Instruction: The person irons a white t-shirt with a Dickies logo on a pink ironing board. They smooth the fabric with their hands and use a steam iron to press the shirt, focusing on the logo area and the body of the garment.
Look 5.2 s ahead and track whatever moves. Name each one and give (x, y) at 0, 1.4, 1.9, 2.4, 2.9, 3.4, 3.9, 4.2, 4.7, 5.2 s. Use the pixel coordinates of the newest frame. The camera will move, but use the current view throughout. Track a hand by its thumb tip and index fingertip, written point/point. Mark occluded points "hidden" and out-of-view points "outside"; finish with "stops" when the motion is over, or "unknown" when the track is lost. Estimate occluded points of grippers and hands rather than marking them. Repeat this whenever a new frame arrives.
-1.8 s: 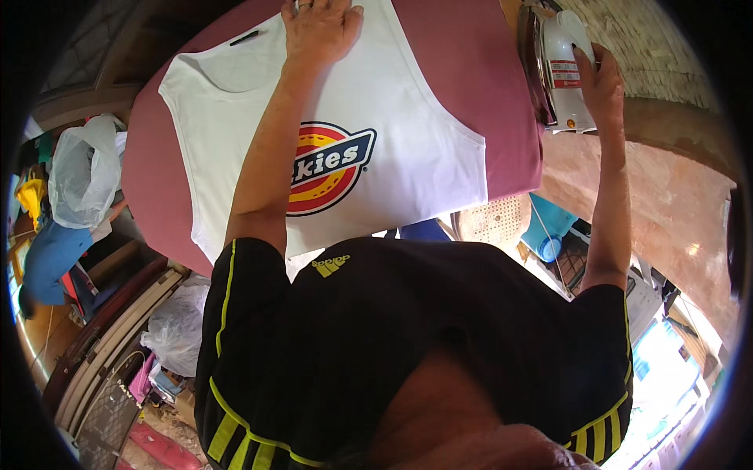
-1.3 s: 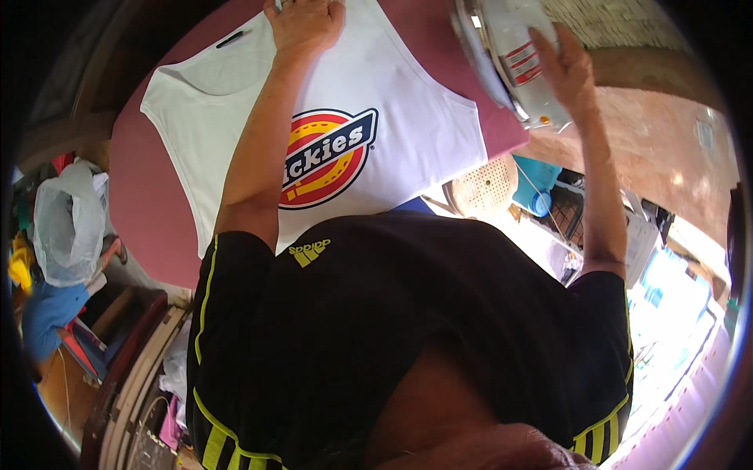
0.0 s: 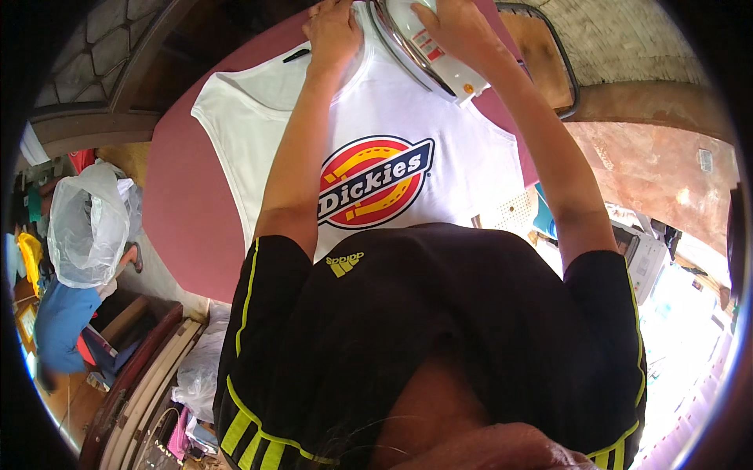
white and chrome clothes iron: (428, 45) (407, 36) (350, 91) (306, 121) (321, 77) (260, 105) (252, 99) (248, 91) (256, 95) (244, 116)
left hand: (353, 9)/outside (231, 73)/(222, 68) (216, 75)/(204, 74) (217, 73)/(212, 84) (226, 71)/(220, 67) (210, 82)/(209, 87) (207, 87)/(207, 88) (203, 90)/(203, 91) (204, 89)/(206, 90) (185, 110)/(192, 110)
right hand: (417, 7)/outside (390, 2)/outside (352, 80)/(352, 53) (299, 117)/(304, 88) (303, 66)/(309, 46) (236, 80)/(255, 61) (222, 70)/(239, 51) (214, 61)/(233, 44) (223, 65)/(240, 49) (216, 88)/(230, 71)

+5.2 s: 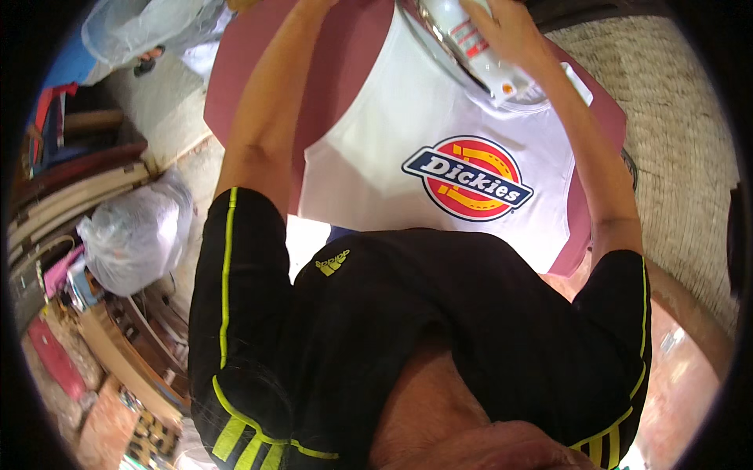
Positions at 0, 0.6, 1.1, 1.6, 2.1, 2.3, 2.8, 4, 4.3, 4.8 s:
white and chrome clothes iron: (468, 45) (458, 69) (369, 130) (352, 151) (605, 213) (570, 291) (435, 257) (364, 203) (345, 164) (410, 63)
white Dickies tank top: (465, 150) (482, 157) (477, 152) (483, 154) stops
left hand: outside (328, 127)/(318, 139) (314, 181)/(292, 168) (295, 188)/(277, 182) (366, 139)/(361, 110) (370, 141)/(371, 110) (365, 136)/(375, 112) (360, 107)/(372, 90) (444, 22)/(448, 0) (465, 4)/outside
right hand: (488, 11)/(499, 15) (462, 53)/(454, 35) (369, 120)/(370, 98) (345, 139)/(348, 115) (624, 209)/(626, 191) (592, 292)/(597, 277) (443, 267)/(457, 264) (377, 208)/(392, 214) (352, 179)/(366, 169) (430, 70)/(436, 50)

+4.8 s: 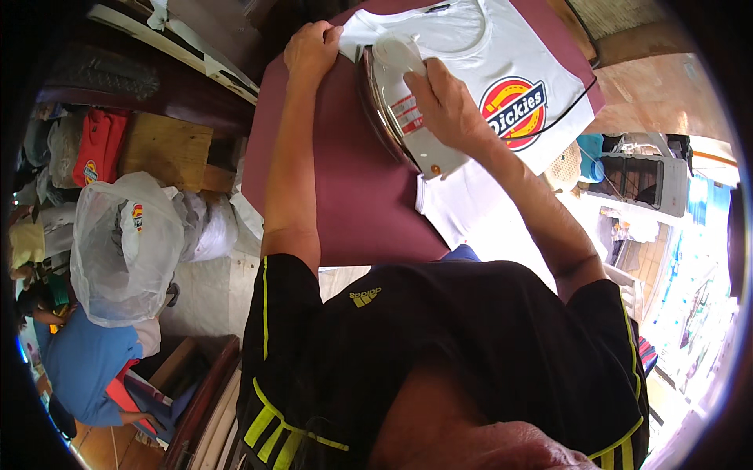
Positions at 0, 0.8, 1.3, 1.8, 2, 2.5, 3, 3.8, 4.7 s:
white and chrome clothes iron: (404, 106) (448, 171) (571, 217) (573, 91) (544, 46) (516, 28) (546, 42) (476, 16) (497, 27)
white Dickies tank top: (491, 101) (491, 101) (491, 101) (491, 101) (491, 101) (491, 101) (491, 101) (466, 116) (483, 102)
left hand: (340, 29)/(330, 30) (337, 28)/(324, 26) (457, 104)/(444, 67) (465, 126)/(455, 83) (462, 129)/(454, 85) (471, 128)/(460, 85) (458, 2)/outside (330, 47)/(306, 49) (341, 23)/(330, 35)
right hand: (418, 95)/(408, 79) (466, 166)/(464, 152) (593, 202)/(585, 203) (580, 76)/(585, 73) (548, 28)/(552, 23) (516, 2)/outside (543, 29)/(540, 18) (477, 8)/outside (500, 14)/(486, 4)

